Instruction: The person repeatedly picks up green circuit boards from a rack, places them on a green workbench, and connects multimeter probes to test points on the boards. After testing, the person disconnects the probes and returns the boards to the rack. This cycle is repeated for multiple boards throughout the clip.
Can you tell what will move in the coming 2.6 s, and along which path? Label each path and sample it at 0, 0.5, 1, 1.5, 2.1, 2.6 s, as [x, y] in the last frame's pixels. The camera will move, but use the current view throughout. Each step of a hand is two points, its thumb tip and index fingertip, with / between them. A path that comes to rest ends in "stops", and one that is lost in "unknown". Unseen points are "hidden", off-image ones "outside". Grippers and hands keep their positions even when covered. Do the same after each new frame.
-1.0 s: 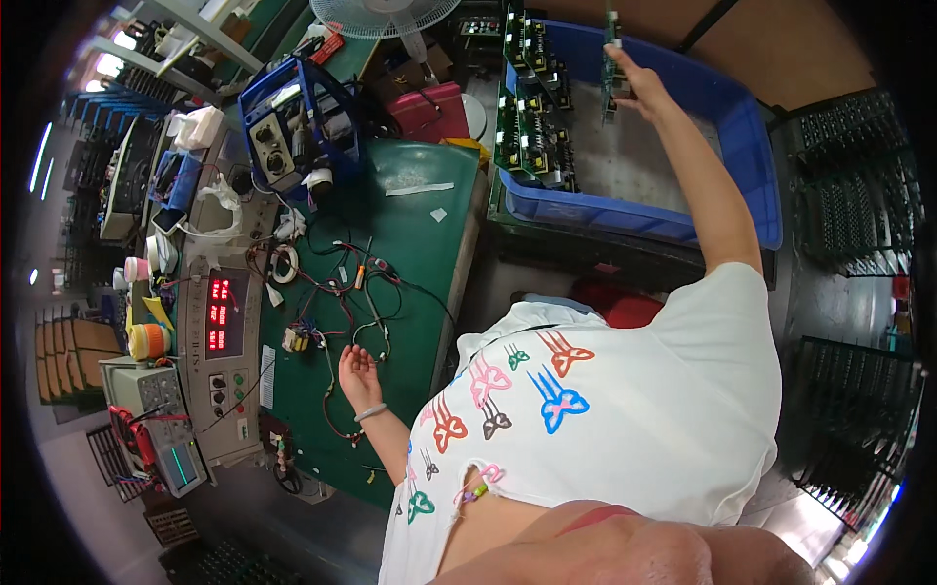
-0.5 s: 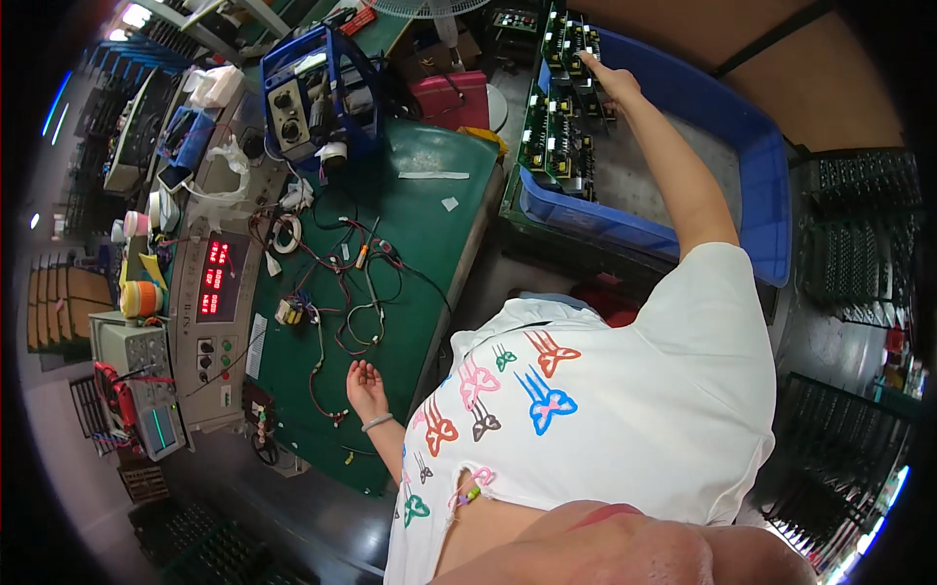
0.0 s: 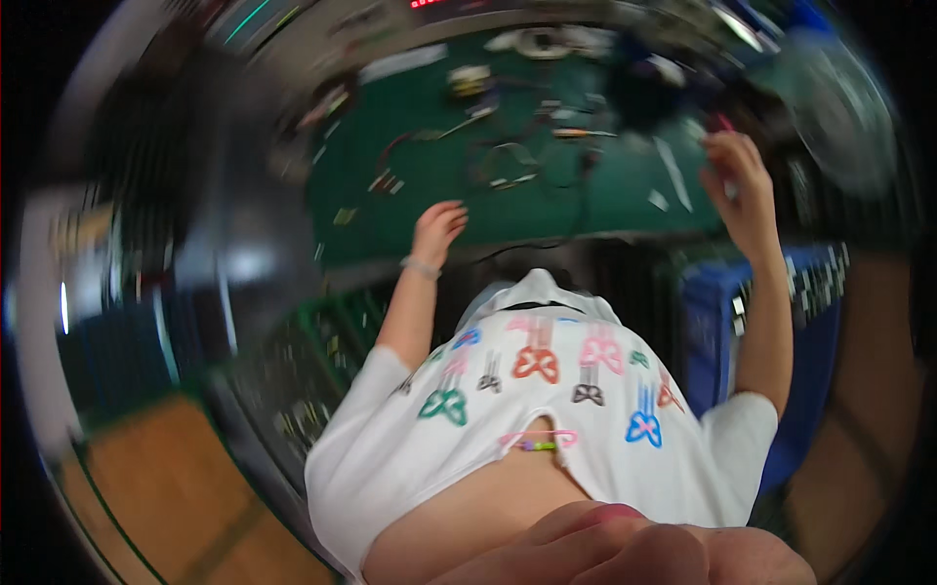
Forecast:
green circuit board: hidden [312, 434] [313, 431] [258, 430] [336, 218] [441, 200]
left hand: [454, 211]/[457, 203] [336, 353]/[343, 347] [331, 399]/[301, 404] [264, 414]/[238, 424] [391, 247]/[351, 213] [487, 246]/[480, 206]
right hand: [717, 179]/[714, 152] [460, 203]/[455, 201] [371, 300]/[366, 298] [383, 291]/[376, 288] [484, 241]/[479, 233] [506, 193]/[504, 178]

